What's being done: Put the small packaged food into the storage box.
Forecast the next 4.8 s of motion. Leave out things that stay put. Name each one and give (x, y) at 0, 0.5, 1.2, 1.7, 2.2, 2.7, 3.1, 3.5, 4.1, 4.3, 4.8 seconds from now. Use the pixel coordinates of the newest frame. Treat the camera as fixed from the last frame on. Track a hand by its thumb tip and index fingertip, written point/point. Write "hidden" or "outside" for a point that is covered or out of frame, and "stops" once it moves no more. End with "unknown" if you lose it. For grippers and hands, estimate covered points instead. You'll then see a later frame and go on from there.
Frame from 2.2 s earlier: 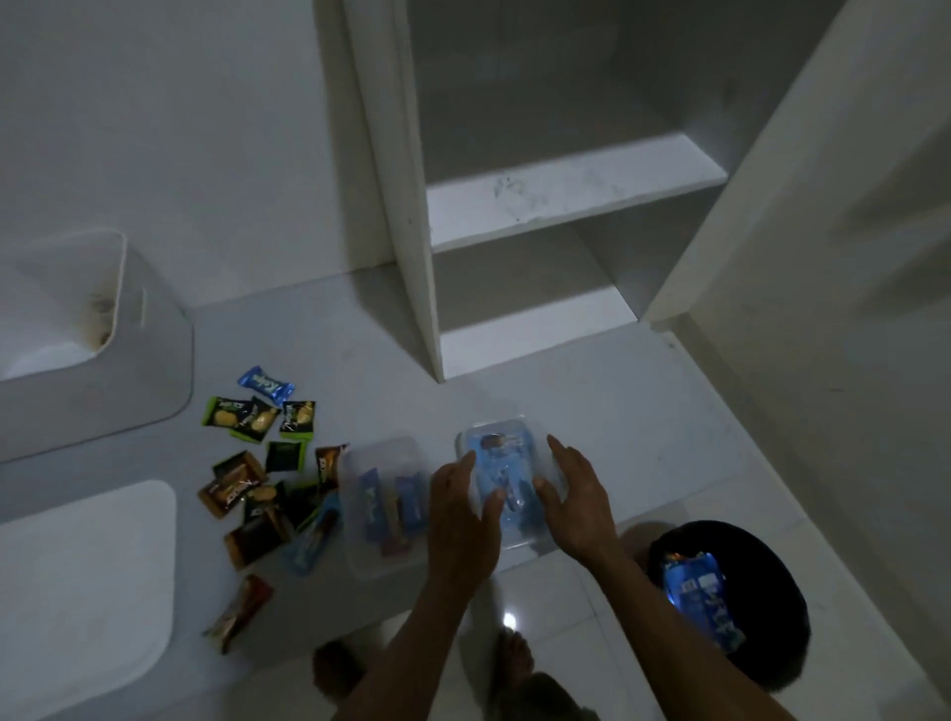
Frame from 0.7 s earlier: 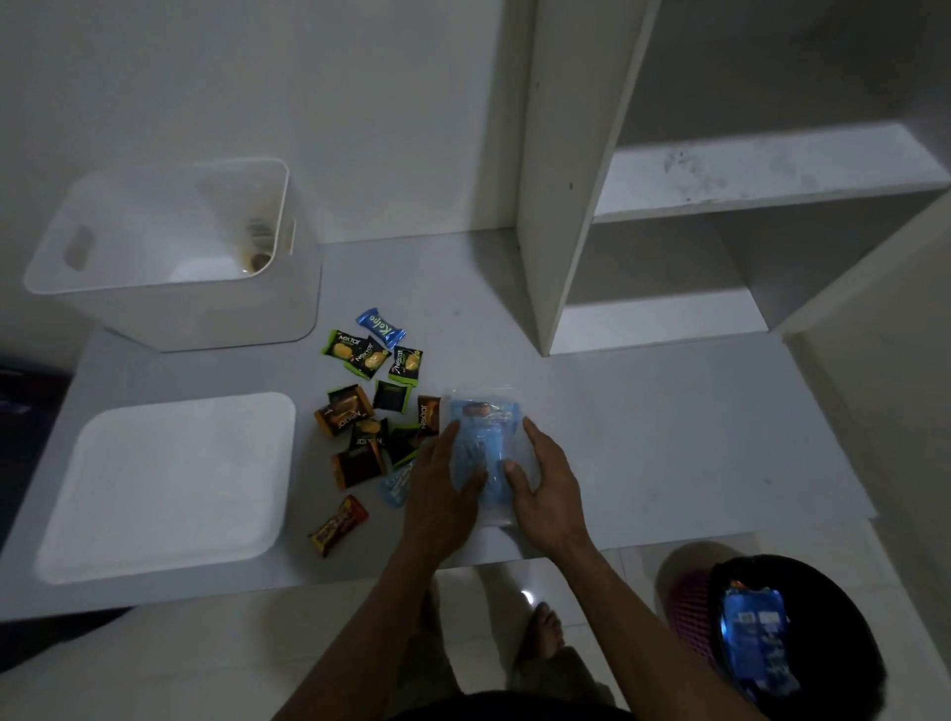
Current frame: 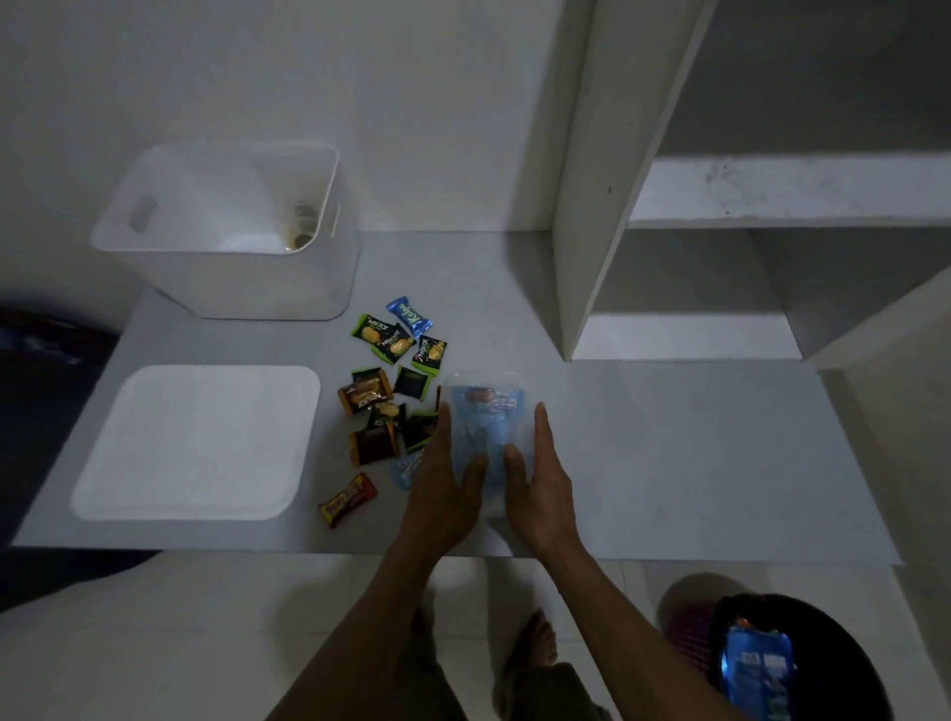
clear container of light blue snacks: (484, 428) (263, 362) (35, 133) (165, 186) (204, 214) (217, 227) stops
clear container of blue and red snacks: hidden (263, 449) (32, 214) (160, 232) (196, 257) (211, 267) (213, 270) (240, 252) stops
left hand: (488, 449)/(452, 399) (259, 376)/(206, 319) (23, 140)/outside (167, 193)/(146, 168) (202, 232)/(186, 202) (221, 246)/(213, 220) (226, 246)/(217, 224) (158, 204)/(148, 184) (179, 314)/(171, 282) (249, 398)/(243, 362) (367, 454)/(352, 426)
right hand: (520, 446)/(542, 399) (291, 371)/(340, 314) (42, 128)/(100, 81) (169, 177)/(199, 158) (202, 218)/(236, 197) (212, 231)/(245, 200) (202, 231)/(233, 202) (189, 203)/(218, 181) (270, 300)/(304, 277) (363, 384)/(394, 363) (401, 427)/(425, 393)

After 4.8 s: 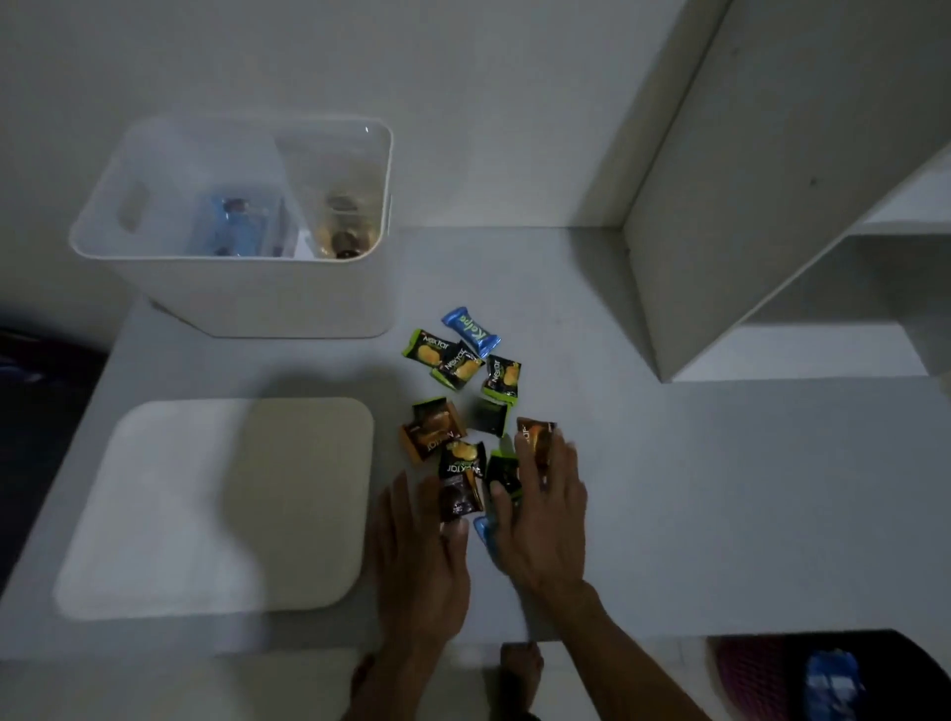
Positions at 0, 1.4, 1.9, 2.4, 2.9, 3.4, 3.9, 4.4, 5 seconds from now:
bunch of brown and red snack packets: (450, 464) (465, 453) (455, 447) (310, 256) (268, 185) hidden hidden hidden hidden
bunch of black, brown and light blue snack packets: (511, 468) (541, 448) (548, 443) (420, 226) (310, 173) hidden hidden hidden hidden
bunch of blue Kalpa and black snack packets: (490, 361) (490, 361) (490, 361) (490, 361) (490, 361) (490, 361) (490, 361) (480, 345) (475, 356)
left hand: (457, 519)/(429, 479) (489, 468)/(476, 451) (484, 444)/(461, 424) (314, 226)/(272, 202) (261, 149)/(238, 135) (262, 167)/(249, 153) (416, 334)/(413, 311) (461, 368)/(455, 350) (441, 361)/(435, 353)
right hand: (498, 483)/(522, 436) (525, 444)/(535, 422) (533, 433)/(548, 409) (388, 205)/(424, 170) (284, 144)/(321, 127) (338, 168)/(354, 151) (512, 362)/(534, 340) (492, 364)/(500, 338) (488, 343)/(485, 344)

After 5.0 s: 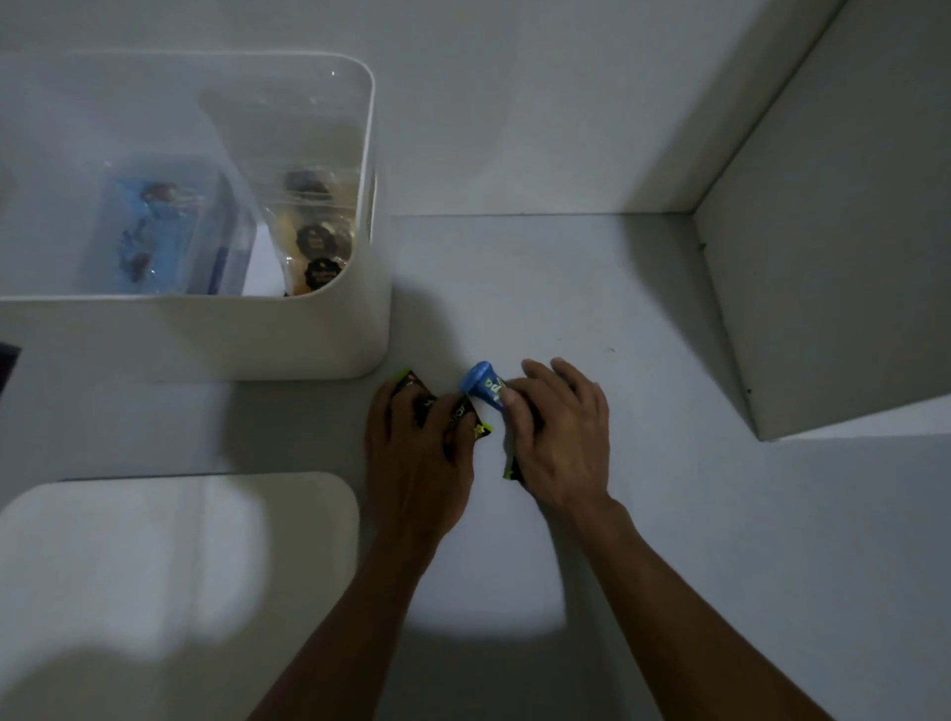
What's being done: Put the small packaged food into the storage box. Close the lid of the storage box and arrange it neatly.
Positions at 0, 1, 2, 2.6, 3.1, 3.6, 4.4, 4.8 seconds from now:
bunch of black and green snack packets: (441, 409) (459, 438) (40, 89) hidden hidden hidden hidden hidden
bunch of blue Kalpa and black snack packets: (495, 395) (512, 406) (212, 100) hidden hidden hidden hidden hidden
white storage box lid: (171, 602) (171, 602) (171, 602) (171, 602) (171, 602) (171, 602) (122, 683) outside
left hand: (451, 415)/(441, 400) (484, 435)/(439, 404) (63, 11)/(63, 71) outside/(83, 148) outside outside (13, 717)/outside outside
right hand: (517, 390)/(510, 385) (510, 416)/(531, 395) (149, 28)/(210, 48) (214, 79)/(271, 76) (79, 346)/(190, 253) outside/(318, 637) outside/(335, 658) outside

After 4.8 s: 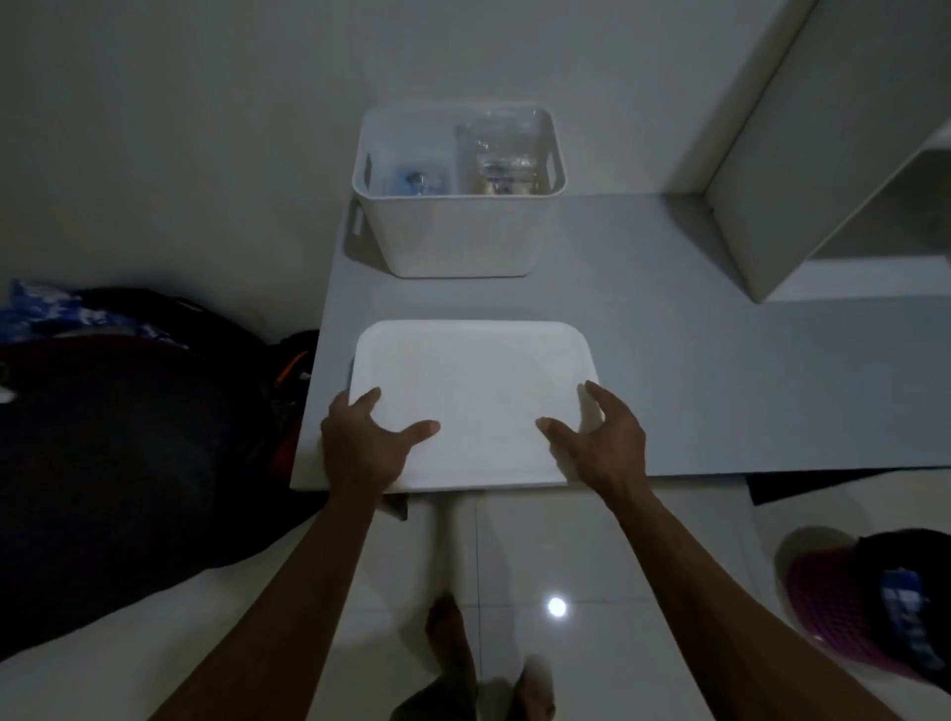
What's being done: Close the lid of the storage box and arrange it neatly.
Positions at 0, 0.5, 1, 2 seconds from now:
white storage box lid: (475, 403) (506, 319) (468, 166) (460, 165)
left hand: (438, 422)/(374, 393) (473, 346)/(381, 315) (428, 165)/(357, 140) (429, 154)/(368, 138)
right hand: (544, 420)/(591, 385) (610, 324)/(654, 295) (539, 150)/(589, 136) (517, 143)/(554, 137)

